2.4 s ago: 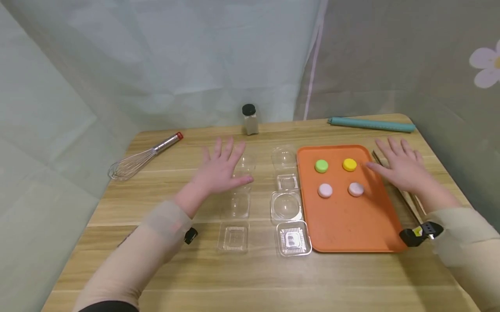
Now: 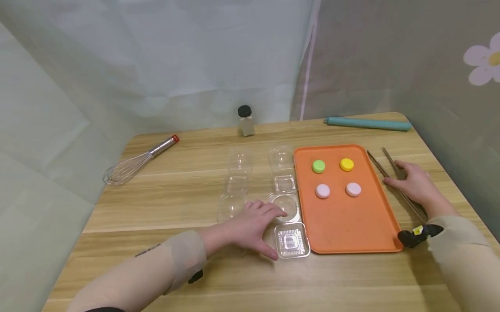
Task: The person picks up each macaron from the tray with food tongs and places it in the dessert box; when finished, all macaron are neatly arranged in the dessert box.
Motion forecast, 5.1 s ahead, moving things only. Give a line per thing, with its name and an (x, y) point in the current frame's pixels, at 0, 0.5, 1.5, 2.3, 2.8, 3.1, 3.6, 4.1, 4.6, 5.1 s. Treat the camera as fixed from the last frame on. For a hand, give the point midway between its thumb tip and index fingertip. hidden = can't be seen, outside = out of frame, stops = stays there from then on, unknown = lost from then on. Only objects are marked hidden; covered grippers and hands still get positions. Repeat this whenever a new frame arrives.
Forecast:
metal food tongs: (406, 192) (407, 192) (411, 186) (397, 181) (393, 184) (392, 186) (396, 193) (397, 195) (392, 195) (381, 195)
pink macaron: (353, 189) (353, 189) (353, 189) (353, 189) (353, 189) (353, 189) (353, 189) (352, 189) (344, 189) (331, 192)
left hand: (274, 236) (275, 238) (278, 241) stops
right hand: (384, 169) (384, 169) (390, 168) (369, 174) (366, 185) (365, 187) (367, 193) (367, 198) (361, 197) (349, 198)

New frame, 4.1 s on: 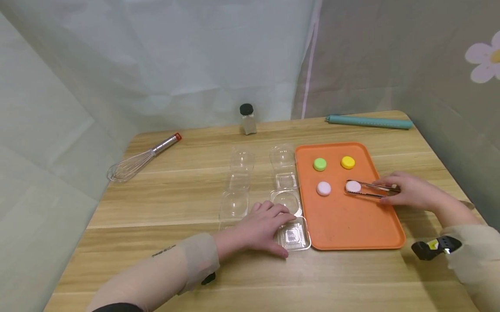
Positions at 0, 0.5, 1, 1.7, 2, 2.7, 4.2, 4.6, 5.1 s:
metal food tongs: (398, 192) (392, 192) (382, 191) (364, 201) (357, 207) (341, 219) (338, 221) (349, 217) (363, 209)
pink macaron: (353, 186) (345, 187) (332, 189) (316, 204) (308, 214) (296, 234) stops
left hand: (284, 238) (284, 236) (283, 236) (281, 233) (281, 233) (281, 234) (281, 234) (280, 234) (265, 231)
right hand: (368, 195) (361, 194) (350, 195) (333, 207) (326, 215) (311, 232) (307, 233) (316, 227) (330, 216)

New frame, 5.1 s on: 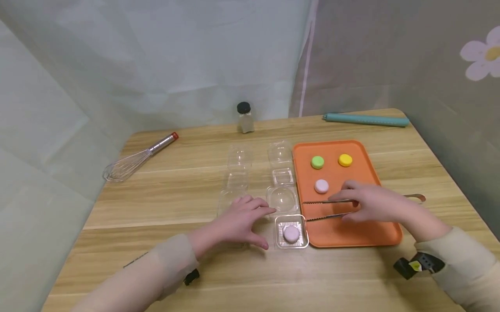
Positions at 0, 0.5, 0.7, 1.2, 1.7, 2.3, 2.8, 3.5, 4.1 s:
metal food tongs: (361, 205) (365, 197) (369, 193) (371, 188) (371, 188) (370, 186) (370, 185) (358, 183) (331, 186)
pink macaron: (321, 185) (321, 185) (321, 185) (321, 185) (321, 185) (321, 185) (320, 183) (308, 183) (281, 190)
left hand: (264, 229) (242, 233) (233, 234) (219, 233) stops
right hand: (328, 213) (334, 202) (338, 197) (341, 191) (340, 191) (339, 190) (339, 189) (328, 188) (301, 192)

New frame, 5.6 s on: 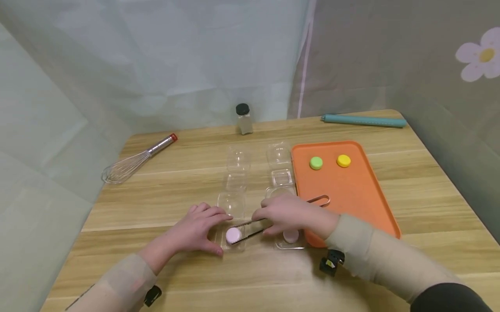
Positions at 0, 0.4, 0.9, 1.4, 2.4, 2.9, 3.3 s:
metal food tongs: (278, 218) (277, 217) (277, 218) (280, 217) (317, 202) (333, 199) (350, 190)
left hand: (219, 237) (219, 237) (219, 237) (219, 237) (222, 226) (240, 200) (251, 181)
right hand: (251, 229) (249, 230) (248, 230) (251, 228) (287, 209) (301, 203) (319, 191)

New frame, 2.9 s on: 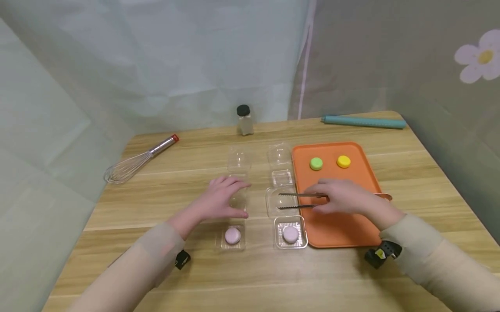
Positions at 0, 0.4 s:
metal food tongs: (332, 199) (350, 190)
left hand: (241, 200) (252, 182)
right hand: (301, 204) (319, 192)

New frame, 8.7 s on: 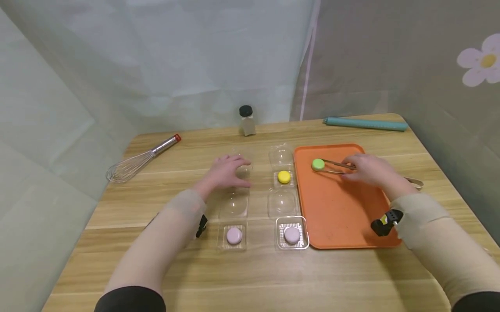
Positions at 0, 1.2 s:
left hand: (243, 174) (224, 176)

